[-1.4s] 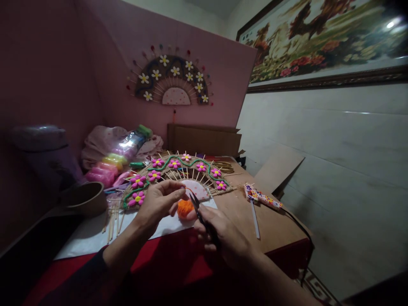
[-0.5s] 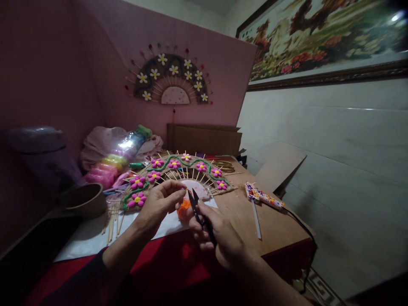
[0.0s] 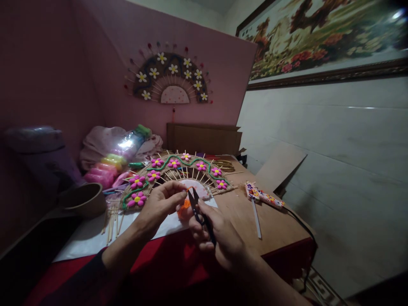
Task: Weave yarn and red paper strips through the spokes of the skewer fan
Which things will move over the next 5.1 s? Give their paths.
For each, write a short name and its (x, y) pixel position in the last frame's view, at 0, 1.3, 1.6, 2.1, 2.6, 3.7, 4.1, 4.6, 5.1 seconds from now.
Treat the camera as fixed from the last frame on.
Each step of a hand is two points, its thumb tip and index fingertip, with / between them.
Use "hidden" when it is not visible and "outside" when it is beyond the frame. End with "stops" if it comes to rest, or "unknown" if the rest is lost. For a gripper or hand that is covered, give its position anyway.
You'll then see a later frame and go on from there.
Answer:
blue thread snips: (201, 217) (203, 212) (204, 212) (218, 201) (227, 189) (220, 208) (211, 214) stops
wooden skewer: hidden hidden hidden hidden hidden hidden hidden (240, 150) (217, 189)
right hand: (198, 197)/(189, 216) (201, 190)/(187, 211) (200, 189)/(186, 211) (215, 182)/(202, 200) (208, 191)/(208, 197) (214, 205)/(216, 202) (233, 174)/(233, 170) (244, 158)/(242, 156) (204, 195)/(199, 190)

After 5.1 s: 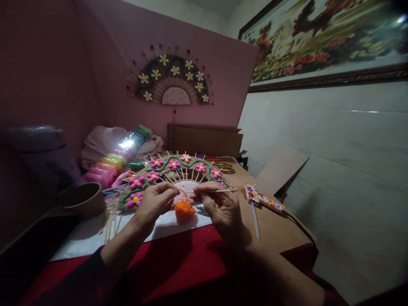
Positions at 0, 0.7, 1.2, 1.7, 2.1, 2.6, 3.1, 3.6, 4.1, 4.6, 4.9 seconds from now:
wooden skewer: (215, 191) (211, 201) (205, 206) (204, 205) (203, 206) (203, 207) (205, 211) (204, 211) (216, 197) (213, 208) (212, 207)
right hand: (202, 197)/(197, 192) (200, 204)/(194, 196) (198, 211)/(191, 201) (197, 211)/(191, 202) (197, 212)/(190, 203) (197, 212)/(191, 202) (198, 214)/(190, 204) (196, 213)/(189, 204) (208, 198)/(202, 191) (202, 210)/(197, 200) (203, 210)/(196, 200)

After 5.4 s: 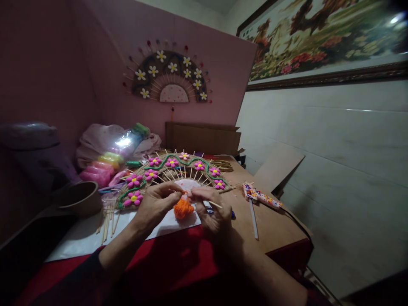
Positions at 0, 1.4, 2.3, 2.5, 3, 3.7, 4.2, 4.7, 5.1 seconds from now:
wooden skewer: (207, 200) (207, 202) (216, 190) (215, 190) (208, 187) (204, 191) (210, 189) stops
right hand: (200, 202)/(193, 194) (199, 205)/(193, 196) (210, 190)/(208, 187) (208, 190)/(206, 188) (207, 185)/(207, 185) (201, 192)/(199, 195) (209, 186)/(207, 188) stops

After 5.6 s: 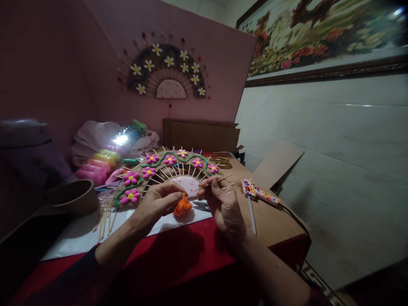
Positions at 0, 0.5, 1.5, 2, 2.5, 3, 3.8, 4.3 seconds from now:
wooden skewer: (212, 183) (209, 185) (199, 171) (192, 174) (185, 166) (192, 168) (201, 165) (199, 165)
left hand: (185, 194)/(185, 197) (186, 195)/(185, 197) (186, 184)/(187, 188) (182, 175)/(181, 177) (177, 181)/(177, 185) (175, 182)/(178, 183) (175, 180)/(175, 182) (178, 181)/(177, 184)
right hand: (212, 182)/(209, 184) (208, 182)/(206, 184) (193, 171)/(191, 174) (185, 169)/(187, 174) (179, 170)/(180, 176) (184, 171)/(183, 176) (194, 165)/(191, 171) (191, 166)/(189, 172)

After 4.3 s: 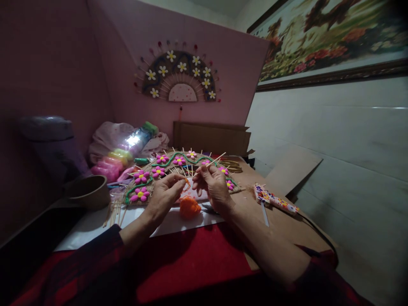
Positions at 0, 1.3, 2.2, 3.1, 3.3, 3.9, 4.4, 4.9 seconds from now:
wooden skewer: (210, 165) (209, 165) (210, 163) (202, 169) (200, 169) (209, 166) (204, 169) (209, 166)
left hand: (188, 180)/(187, 184) (192, 182)/(192, 193) (189, 180)/(185, 189) (194, 187)/(190, 189) (194, 185)/(190, 188) (189, 181)/(186, 184) (190, 181)/(186, 185) (188, 179)/(184, 184)
right hand: (202, 165)/(199, 171) (203, 164)/(200, 172) (198, 171)/(196, 180) (199, 167)/(199, 180) (196, 169)/(196, 182) (205, 163)/(202, 174) (199, 167)/(197, 177) (203, 164)/(200, 175)

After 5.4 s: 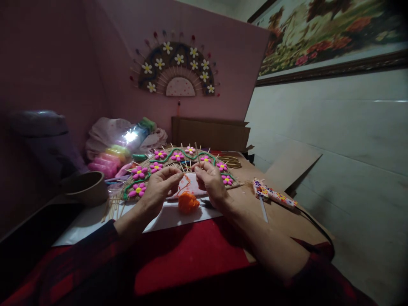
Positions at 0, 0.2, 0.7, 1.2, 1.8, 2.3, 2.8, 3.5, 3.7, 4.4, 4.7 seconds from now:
wooden skewer: (198, 162) (193, 166) (192, 166) (197, 168) (203, 164) (200, 164) (201, 163) (206, 162) (201, 162) (214, 159) (220, 156)
left hand: (185, 173)/(181, 178) (184, 173)/(181, 178) (185, 173)/(181, 178) (184, 173)/(180, 178) (188, 176)/(181, 179) (186, 174)/(178, 177) (186, 181)/(181, 181) (182, 174)/(175, 177) (185, 177)/(178, 179) (180, 175)/(173, 177) (179, 176)/(174, 177)
right hand: (195, 166)/(194, 169) (186, 173)/(188, 180) (187, 171)/(191, 178) (184, 173)/(188, 177) (186, 174)/(194, 181) (184, 173)/(188, 174) (186, 176)/(190, 180) (192, 169)/(193, 171) (186, 171)/(185, 174) (200, 169)/(205, 179) (207, 157)/(206, 166)

